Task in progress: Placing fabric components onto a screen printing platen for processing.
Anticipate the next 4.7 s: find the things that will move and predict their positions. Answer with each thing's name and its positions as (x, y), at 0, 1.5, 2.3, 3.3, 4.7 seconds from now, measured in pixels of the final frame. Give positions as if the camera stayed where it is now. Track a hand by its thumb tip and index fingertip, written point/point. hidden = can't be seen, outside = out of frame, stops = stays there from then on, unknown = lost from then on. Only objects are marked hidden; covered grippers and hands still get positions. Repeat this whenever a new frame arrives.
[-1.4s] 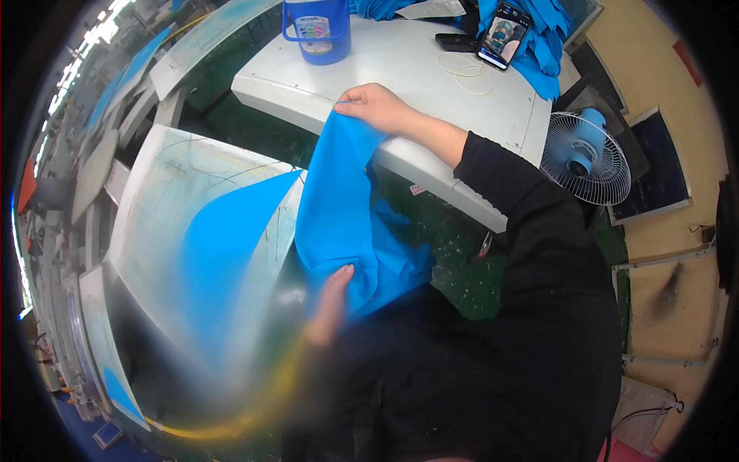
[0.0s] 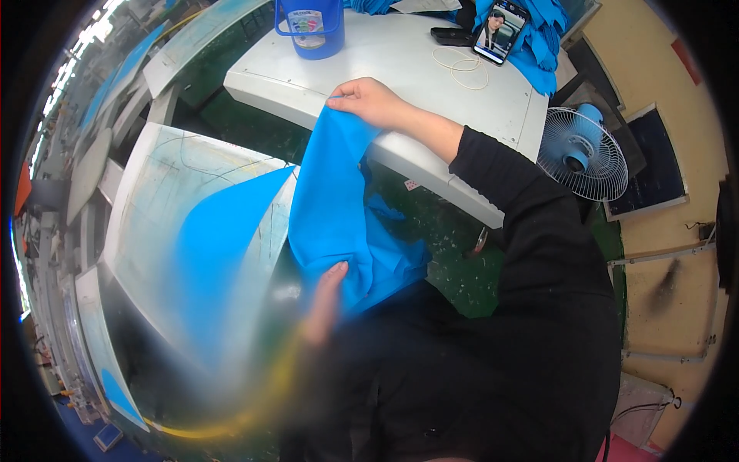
blue fabric panel: (330, 206) (331, 204) (330, 204) (324, 226) (320, 213)
left hand: (342, 263)/(356, 265) (341, 263)/(356, 264) (341, 263)/(356, 264) (326, 335)/(330, 335) (287, 287)/(289, 296)
right hand: (329, 105)/(329, 110) (329, 105)/(327, 109) (328, 105)/(328, 109) (320, 144)/(316, 139) (325, 128)/(322, 125)

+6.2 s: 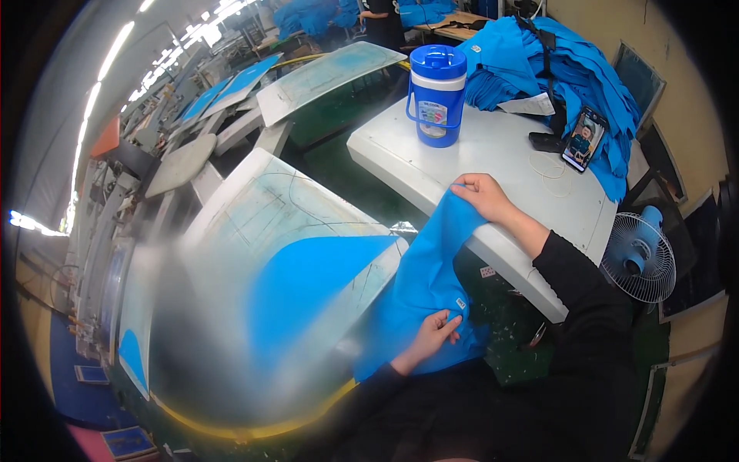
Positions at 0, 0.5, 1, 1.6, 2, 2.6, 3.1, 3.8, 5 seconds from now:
blue fabric panel: (425, 277) (427, 273) (428, 266) (432, 265) (432, 265) (429, 265) (431, 264) (427, 271) (431, 266)

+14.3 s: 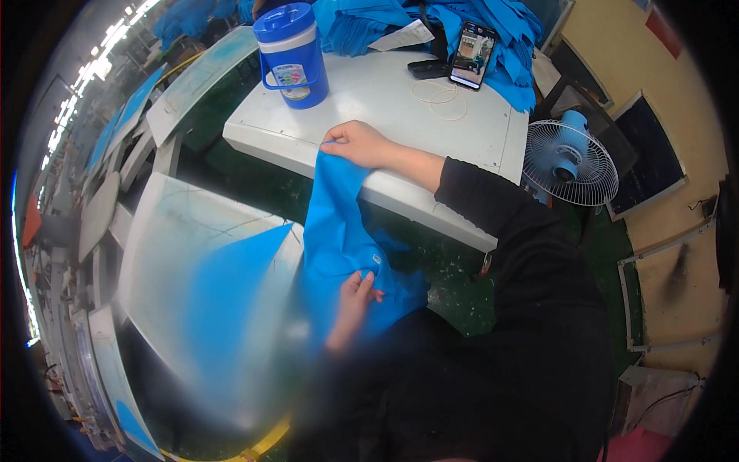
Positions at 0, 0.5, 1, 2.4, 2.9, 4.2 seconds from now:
blue fabric panel: (335, 231) (332, 242) (252, 298) (230, 291) stops
left hand: (371, 275)/(377, 279) (290, 316)/(290, 307) (192, 373)/(186, 365) (229, 370)/(216, 359) (231, 370)/(217, 360) (252, 362)/(225, 359)
right hand: (323, 152)/(323, 153) (329, 140)/(329, 143) (281, 150)/(273, 143) (274, 226)/(262, 219) (277, 225)/(263, 219) (257, 259)/(244, 238)

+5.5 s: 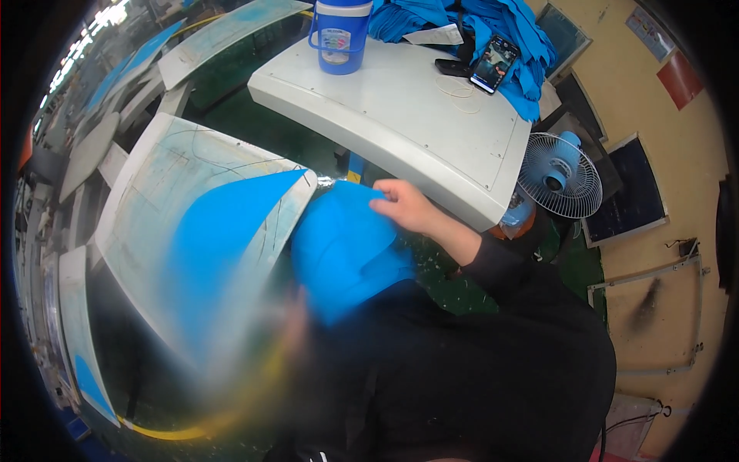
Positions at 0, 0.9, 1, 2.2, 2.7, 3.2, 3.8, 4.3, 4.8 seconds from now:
blue fabric panel: (341, 243) (339, 215) (342, 213) stops
left hand: (302, 288)/(290, 282) (276, 298)/(287, 294) (279, 298)/(290, 295) (307, 299)/(313, 295) (309, 303)/(314, 298) (315, 305)/(315, 298) unknown
right hand: (368, 205)/(372, 210) (364, 126)/(374, 128) (366, 124)/(374, 126) (370, 111)/(360, 111) stops

